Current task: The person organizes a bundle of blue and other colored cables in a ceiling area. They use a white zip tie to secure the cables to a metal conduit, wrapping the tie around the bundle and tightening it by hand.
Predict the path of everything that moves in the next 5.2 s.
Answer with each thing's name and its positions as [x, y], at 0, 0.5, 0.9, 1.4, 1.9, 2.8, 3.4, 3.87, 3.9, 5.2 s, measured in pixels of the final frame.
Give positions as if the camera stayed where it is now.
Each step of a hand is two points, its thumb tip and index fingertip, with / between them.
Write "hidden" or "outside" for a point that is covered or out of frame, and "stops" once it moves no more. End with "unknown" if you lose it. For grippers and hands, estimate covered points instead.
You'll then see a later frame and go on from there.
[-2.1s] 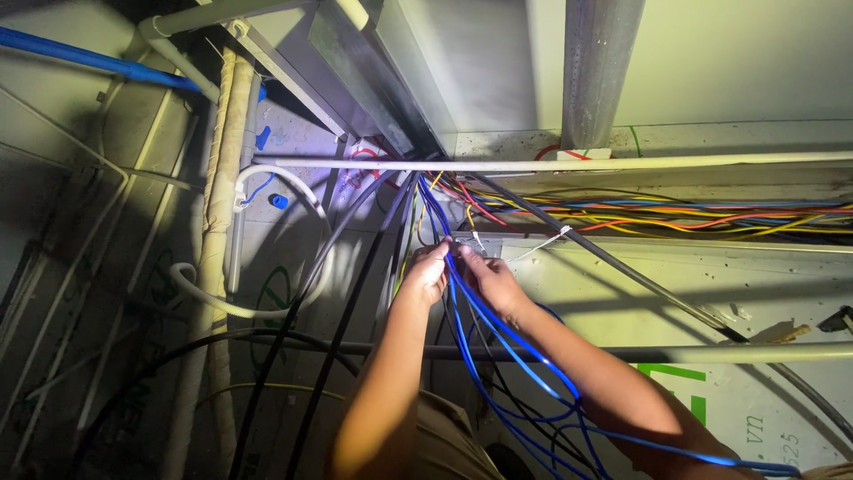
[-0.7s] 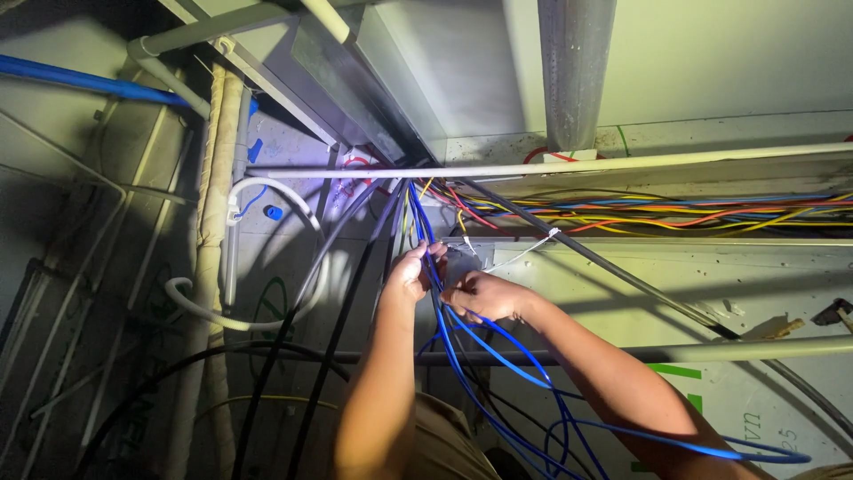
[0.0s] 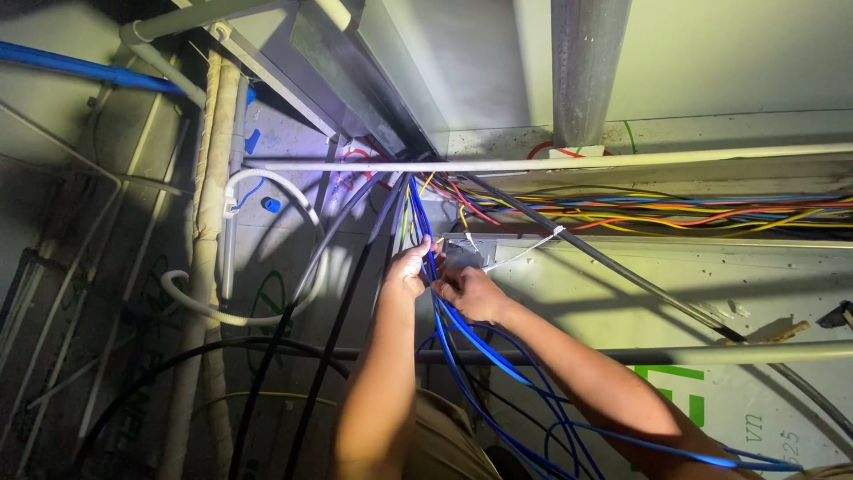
bundle of blue and black cables: [449, 312] [454, 325] [441, 332] [444, 323] [443, 327] [459, 328] [460, 325] [448, 323] [447, 323] [461, 338]
right hand: [433, 285]/[442, 295] [437, 306]/[451, 318] [442, 368]/[454, 375] [438, 269]/[439, 287] [441, 347]/[460, 359] [434, 297]/[445, 316] [429, 292]/[438, 310] [437, 262]/[438, 268] [437, 260]/[437, 268] [432, 320]/[451, 331]

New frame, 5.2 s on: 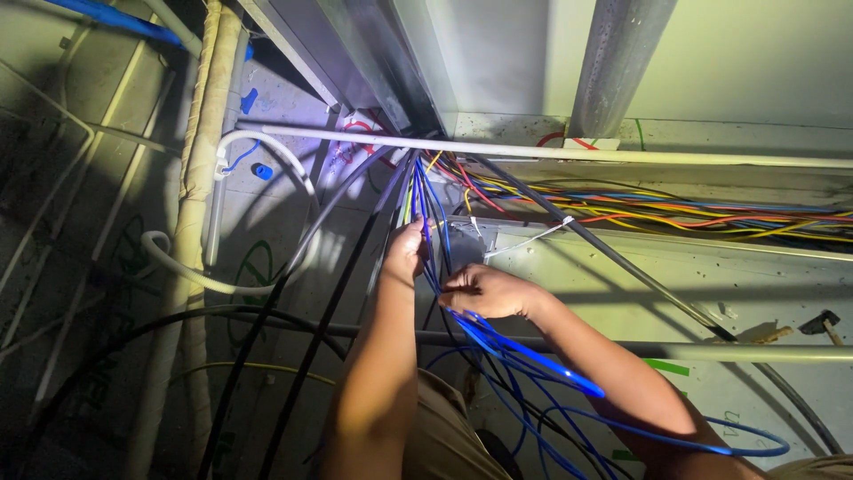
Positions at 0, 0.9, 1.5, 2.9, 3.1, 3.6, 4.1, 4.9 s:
bundle of blue and black cables: [464, 320] [461, 306] [451, 310] [434, 297] [438, 297] [447, 317] [448, 319] [456, 327]
right hand: [442, 299]/[462, 311] [436, 262]/[448, 282] [436, 250]/[441, 238] [443, 353]/[443, 348] [451, 383]/[455, 378] [465, 478]/[484, 458] outside/[520, 476] [431, 266]/[439, 251]

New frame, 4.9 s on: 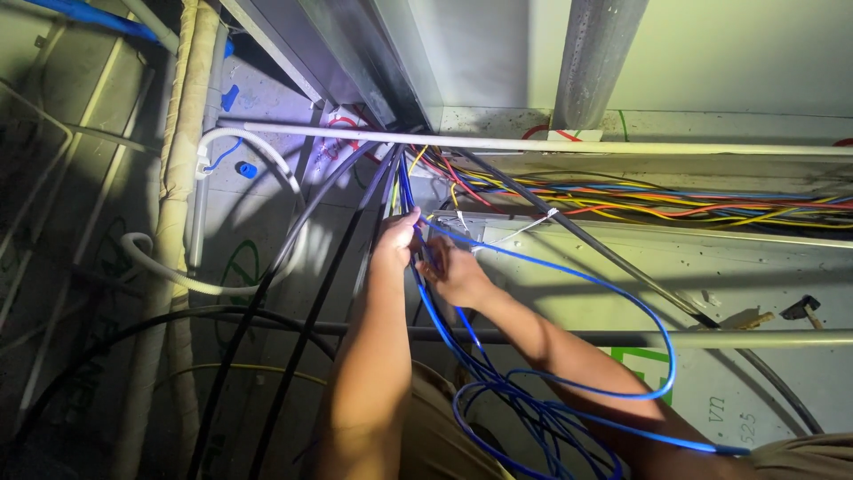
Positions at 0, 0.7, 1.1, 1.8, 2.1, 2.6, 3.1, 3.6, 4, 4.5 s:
bundle of blue and black cables: [444, 325] [453, 334] [429, 304] [440, 317] [447, 328] [456, 338] [426, 316] [433, 321] stops
left hand: [421, 206]/[426, 223] [410, 198]/[423, 215] [406, 197]/[413, 210] [419, 209]/[424, 227] [421, 209]/[427, 226] [416, 205]/[424, 216] [410, 201]/[422, 211] [417, 202]/[420, 213] [432, 209]/[433, 225] [416, 200]/[426, 209]
right hand: [417, 264]/[425, 250] [418, 278]/[435, 305] [414, 372]/[448, 375] [424, 249]/[427, 265] [421, 280]/[420, 279] [419, 303]/[429, 311] [424, 380]/[437, 373] [461, 424]/[461, 407] [423, 248]/[426, 260] [426, 295]/[432, 309]

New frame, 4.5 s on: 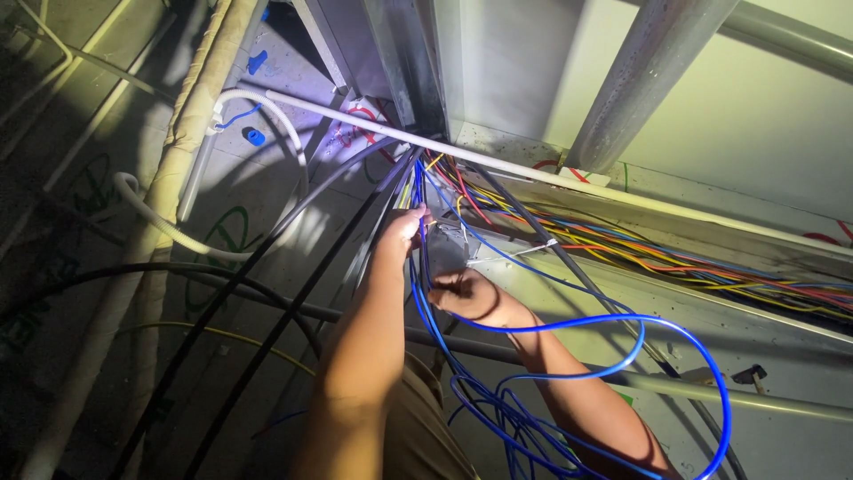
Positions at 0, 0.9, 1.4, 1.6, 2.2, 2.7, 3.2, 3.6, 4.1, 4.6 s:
bundle of blue and black cables: [429, 320] [431, 318] [434, 318] [434, 321] [440, 325] [442, 323] [440, 320] [425, 306] [434, 304] [451, 314]
left hand: [425, 201]/[432, 211] [427, 197]/[429, 211] [426, 205]/[433, 211] [425, 207]/[433, 212] [427, 204]/[430, 212] [424, 197]/[426, 205] [431, 199]/[435, 212] [422, 205]/[416, 222] [437, 204]/[433, 216] [436, 188]/[435, 204]
right hand: [431, 294]/[435, 308] [425, 261]/[431, 278] [437, 270]/[447, 286] [437, 274]/[450, 289] [435, 271]/[443, 291] [493, 263]/[497, 242] [445, 273]/[452, 290] [430, 318]/[446, 328] [441, 315]/[443, 315] [444, 242]/[464, 215]

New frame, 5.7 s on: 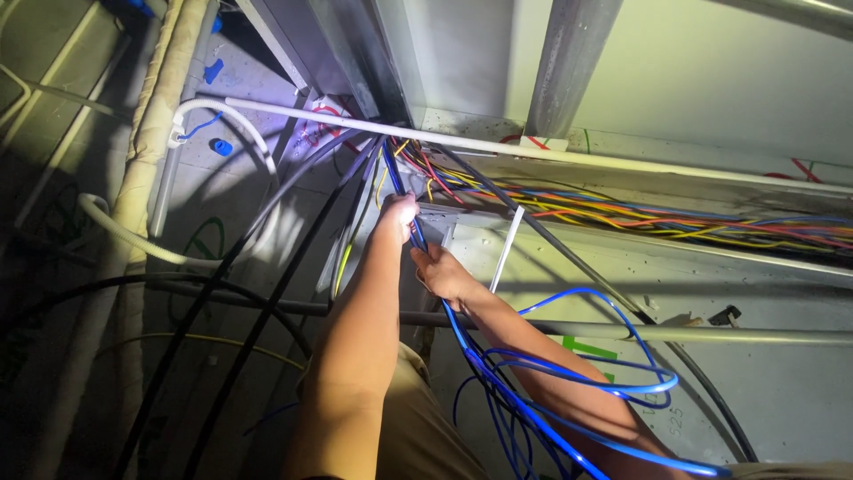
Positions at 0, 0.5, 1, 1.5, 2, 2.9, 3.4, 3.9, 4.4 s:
bundle of blue and black cables: [454, 323] [456, 329] [459, 326] [432, 309] [435, 307] [426, 288] [430, 310] [440, 303] [448, 319]
left hand: [412, 193]/[413, 206] [413, 193]/[413, 205] [420, 188]/[417, 201] [416, 199]/[417, 212] [393, 188]/[417, 202] [406, 195]/[415, 206] [405, 198]/[414, 208] [423, 184]/[426, 198] [418, 189]/[422, 196]
right hand: [414, 249]/[412, 267] [413, 250]/[414, 269] [418, 243]/[415, 259] [418, 244]/[429, 241] [418, 241]/[434, 257] [433, 287]/[444, 300] [410, 241]/[421, 231] [419, 235]/[426, 251] [419, 260]/[430, 285]

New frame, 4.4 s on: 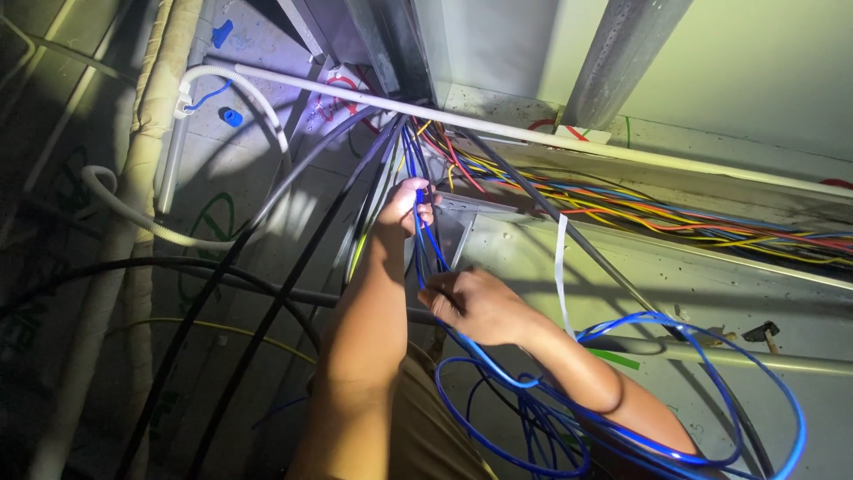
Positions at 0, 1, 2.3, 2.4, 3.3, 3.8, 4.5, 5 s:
bundle of blue and black cables: [456, 333] [433, 295] [424, 295] [442, 304] [445, 290] [432, 280] [438, 277] [447, 277]
left hand: [431, 182]/[435, 189] [424, 180]/[429, 195] [432, 186]/[419, 184] [433, 185]/[414, 182] [428, 178]/[433, 187] [433, 180]/[425, 185] [433, 175]/[429, 180] [418, 150]/[423, 168]
right hand: [427, 285]/[438, 311] [432, 227]/[439, 235] [456, 308]/[452, 335] [442, 209]/[428, 259] [438, 375]/[471, 377] [443, 339]/[446, 364] [432, 286]/[464, 320] [478, 282]/[493, 300]

